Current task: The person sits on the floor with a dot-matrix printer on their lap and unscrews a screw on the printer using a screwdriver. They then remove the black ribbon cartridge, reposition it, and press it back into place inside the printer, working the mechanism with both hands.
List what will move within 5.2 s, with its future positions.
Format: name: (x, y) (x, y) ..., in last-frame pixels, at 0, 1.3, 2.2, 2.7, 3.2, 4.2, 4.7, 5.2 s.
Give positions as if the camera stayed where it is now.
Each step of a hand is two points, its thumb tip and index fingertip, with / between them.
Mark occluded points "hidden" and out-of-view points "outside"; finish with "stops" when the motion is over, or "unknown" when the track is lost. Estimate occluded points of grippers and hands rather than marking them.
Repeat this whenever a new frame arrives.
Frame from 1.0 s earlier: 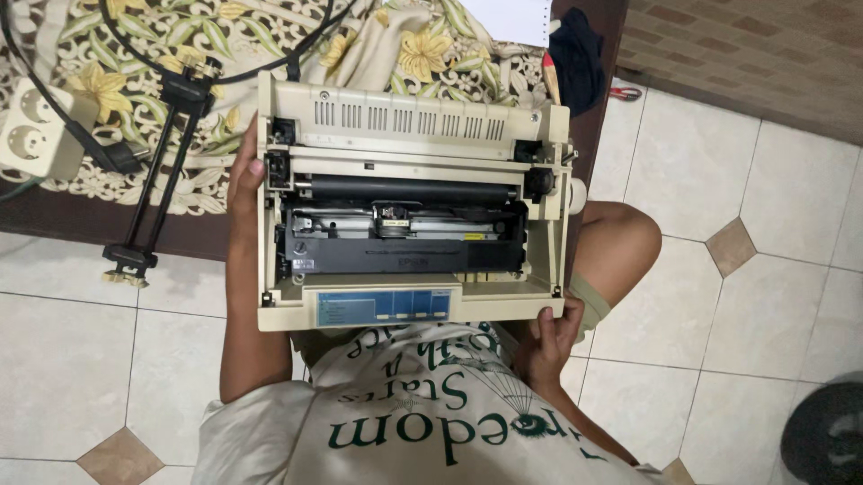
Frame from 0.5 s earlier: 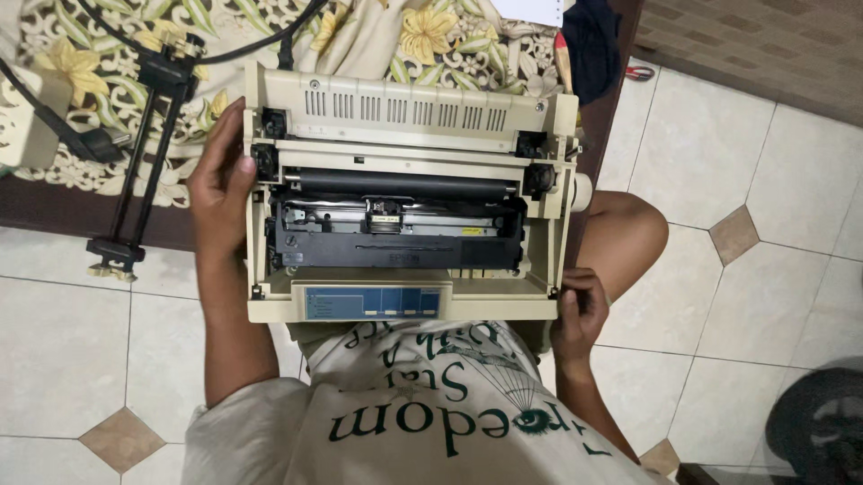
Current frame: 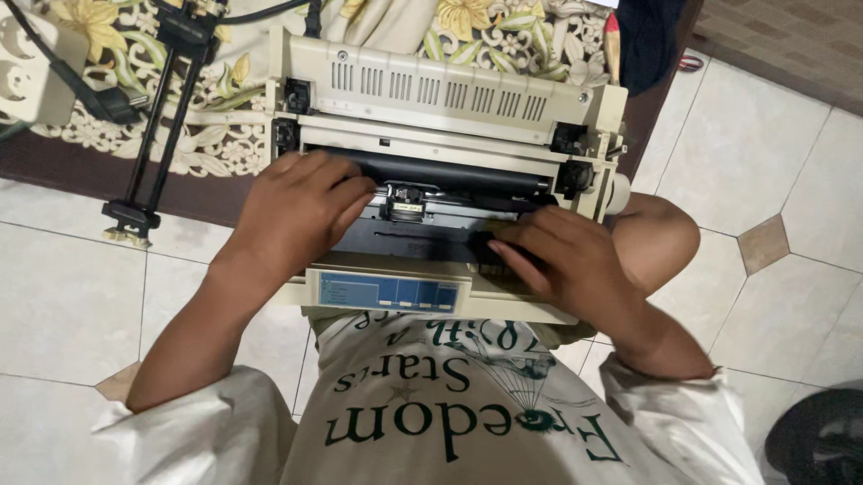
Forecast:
left hand: (364, 202)/(366, 190) (392, 176)/(379, 167) (401, 177)/(398, 170) (394, 179)/(392, 175) (387, 182)/(392, 177) (392, 200)/(403, 185) (400, 193)/(402, 180) (384, 193)/(386, 186)
right hand: (502, 246)/(507, 232) (442, 185)/(464, 176) (437, 183)/(448, 171) (437, 185)/(448, 176) (439, 189)/(451, 182) (445, 202)/(441, 185) (443, 195)/(443, 181) (449, 204)/(471, 194)

